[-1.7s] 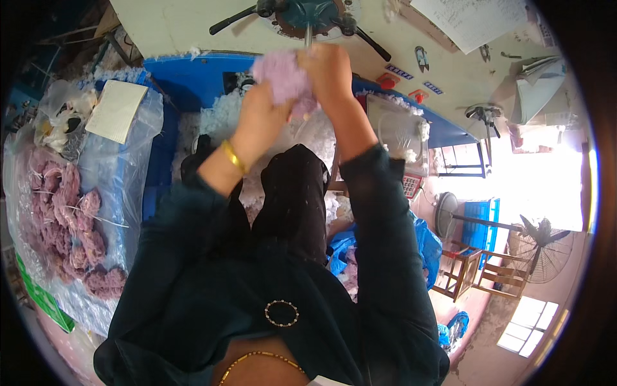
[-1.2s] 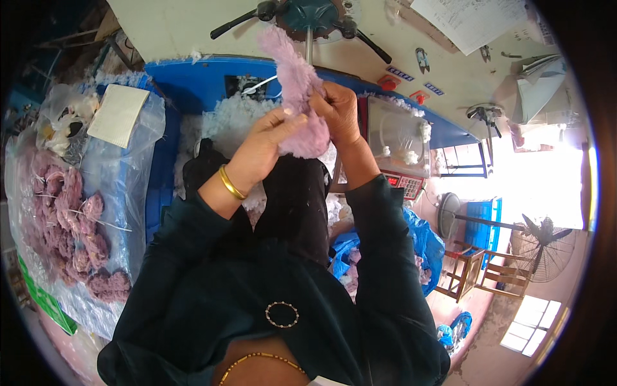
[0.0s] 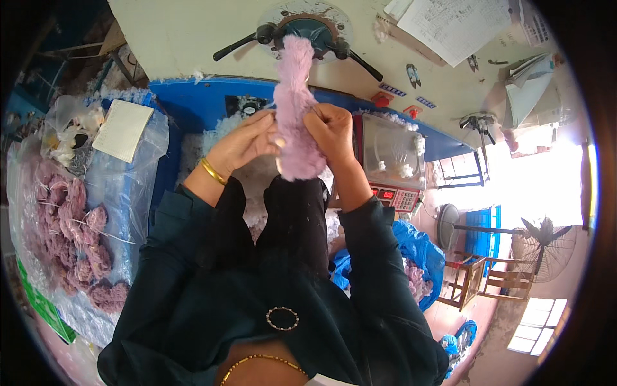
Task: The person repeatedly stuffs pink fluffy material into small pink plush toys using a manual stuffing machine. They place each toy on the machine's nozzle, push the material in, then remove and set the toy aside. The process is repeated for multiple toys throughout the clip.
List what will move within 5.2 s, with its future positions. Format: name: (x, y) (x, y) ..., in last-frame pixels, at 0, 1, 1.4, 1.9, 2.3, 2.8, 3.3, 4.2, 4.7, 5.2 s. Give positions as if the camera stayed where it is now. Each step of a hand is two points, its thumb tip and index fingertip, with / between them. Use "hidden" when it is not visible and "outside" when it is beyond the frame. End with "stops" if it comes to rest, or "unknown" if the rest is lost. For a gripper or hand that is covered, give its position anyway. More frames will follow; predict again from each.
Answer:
pink plush bunny toy: (297, 114) (294, 113) (290, 121) (297, 127) (390, 148) (394, 156) (267, 194) hidden hidden hidden
pink plush bunny toy: (94, 223) (94, 223) (94, 223) (94, 223) (94, 223) (94, 223) (94, 223) (77, 197) (169, 169) (288, 182)
left hand: (276, 121)/(287, 115) (299, 112)/(302, 108) (290, 124)/(293, 112) (293, 126)/(287, 119) (278, 166)/(290, 167) (246, 177)/(256, 183) (255, 169)/(265, 170) (79, 191)/(73, 186) (186, 152)/(188, 134) (270, 182)/(275, 166)
right hand: (307, 117)/(313, 128) (294, 105)/(303, 104) (282, 110)/(300, 103) (298, 104)/(298, 104) (379, 149)/(391, 142) (407, 144)/(416, 154) (289, 219)/(279, 176) (350, 190)/(347, 179) (211, 193)/(214, 172) (281, 186)/(276, 159)

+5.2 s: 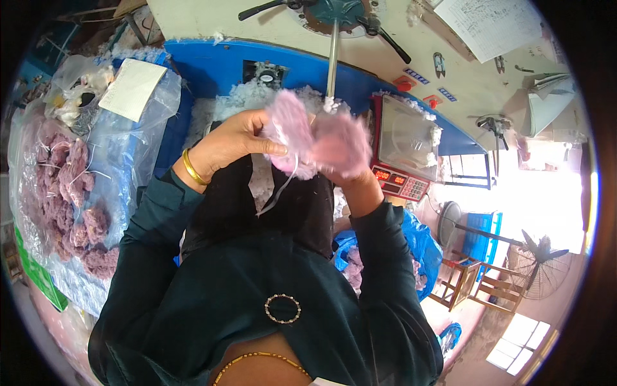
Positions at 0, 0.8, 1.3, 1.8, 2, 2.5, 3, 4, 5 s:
pink plush bunny toy: (310, 147) (309, 77) (321, 79) (339, 85) (337, 66) (335, 96) (306, 114) (319, 73) (316, 65)
left hand: (285, 148)/(292, 132) (303, 73)/(303, 69) (306, 70)/(313, 73) (315, 105)/(317, 91) (331, 102)/(318, 84) (312, 109)/(305, 97) (303, 103)/(321, 108) (303, 74)/(307, 85) (325, 74)/(324, 78)
right hand: (295, 155)/(293, 125) (322, 85)/(337, 77) (342, 42)/(348, 47) (333, 72)/(339, 66) (348, 26)/(346, 30) (350, 69)/(339, 62) (296, 147)/(309, 136) (321, 53)/(330, 62) (327, 46)/(334, 57)

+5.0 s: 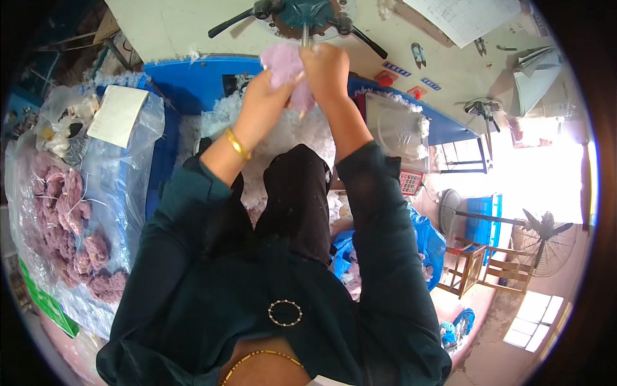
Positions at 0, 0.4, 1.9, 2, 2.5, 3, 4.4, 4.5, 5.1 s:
pink plush bunny toy: (288, 75) (295, 93) (305, 95) (299, 87) (290, 94) (299, 98) (394, 135) (394, 135) (276, 155)
left hand: (301, 82)/(302, 86) (297, 114)/(304, 98) (299, 96)/(303, 88) (297, 97)/(300, 87) (280, 99)/(286, 97) (298, 90)/(288, 87) (258, 162)/(266, 168) (259, 162)/(266, 168) (255, 147)/(258, 134)
right hand: (301, 53)/(310, 62) (307, 87)/(319, 101) (329, 75)/(324, 75) (305, 80)/(315, 70) (271, 110)/(306, 79) (303, 71)/(302, 72) (420, 133)/(429, 137) (417, 130)/(427, 137) (288, 190)/(296, 138)

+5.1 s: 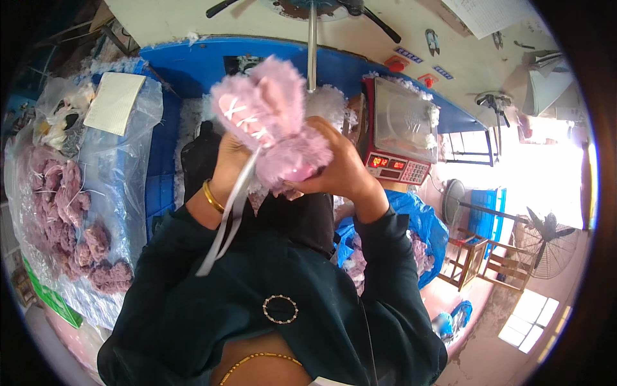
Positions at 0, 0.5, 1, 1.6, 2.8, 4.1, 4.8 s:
pink plush bunny toy: (280, 140) (322, 67) (349, 69) hidden hidden hidden hidden
pink plush bunny toy: (71, 193) (71, 193) (71, 193) (98, 149) (287, 164) (297, 68) (327, 79)
left hand: (256, 132)/(260, 118) (290, 116)/(279, 83) (101, 173)/(83, 178) (85, 171)/(83, 159) (275, 173)/(288, 162) (291, 48)/(300, 54) (301, 92)/(294, 78)
right hand: (292, 178)/(301, 123) (295, 94)/(321, 55) (317, 106)/(347, 71) (342, 159)/(337, 143) (308, 189)/(283, 151) (308, 32)/(327, 22) (315, 58)/(323, 47)

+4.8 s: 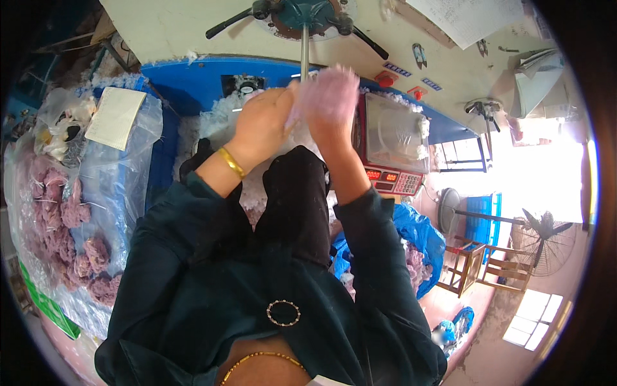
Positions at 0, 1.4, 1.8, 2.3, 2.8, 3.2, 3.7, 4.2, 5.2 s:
pink plush bunny toy: (321, 98) (288, 135) (294, 67) (290, 74) (282, 92) (289, 106) (292, 64) (285, 94) (293, 82)
left hand: (296, 112)/(290, 98) (284, 108)/(303, 113) (307, 115)/(293, 100) (281, 79)/(289, 88) (298, 118)/(297, 114) (287, 123)/(295, 102) (305, 116)/(309, 96) (298, 137)/(300, 118) (303, 103)/(302, 92)
right hand: (309, 79)/(316, 69) (285, 154)/(302, 149) (300, 54)/(313, 58) (296, 53)/(309, 61) (298, 66)/(310, 76) (302, 79)/(318, 91) (308, 85)/(320, 92) (301, 98)/(309, 105) (291, 99)/(307, 80)

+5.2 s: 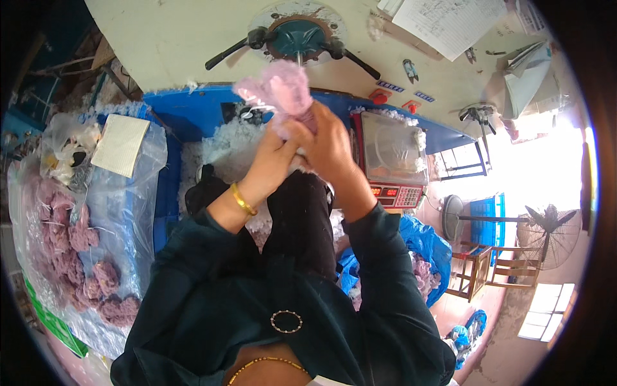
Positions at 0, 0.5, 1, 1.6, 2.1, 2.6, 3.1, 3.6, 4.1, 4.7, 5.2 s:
pink plush bunny toy: (289, 108) (296, 113) (298, 120) (300, 140) (392, 153) (395, 154) (299, 154) (305, 95) (313, 126) hidden hidden
pink plush bunny toy: (106, 277) (106, 277) (106, 277) (106, 277) (106, 277) (106, 277) (106, 277) (106, 277) (106, 277) (104, 265) (182, 195)
left hand: (300, 128)/(298, 118) (296, 125)/(297, 113) (303, 134)/(293, 122) (296, 156)/(286, 137) (264, 192)/(270, 189) (248, 202)/(255, 200) (300, 219)/(298, 181) (308, 142)/(296, 117) (303, 186)/(289, 158) (111, 260)/(103, 264) (166, 180)/(170, 168)
right hand: (288, 126)/(302, 105) (290, 117)/(306, 103) (314, 88)/(303, 102) (298, 138)/(303, 119) (398, 142)/(407, 143) (399, 137)/(400, 139) (289, 185)/(308, 133) (301, 93)/(310, 77) (316, 131)/(320, 115) (389, 210)/(388, 198) (229, 205)/(214, 195)

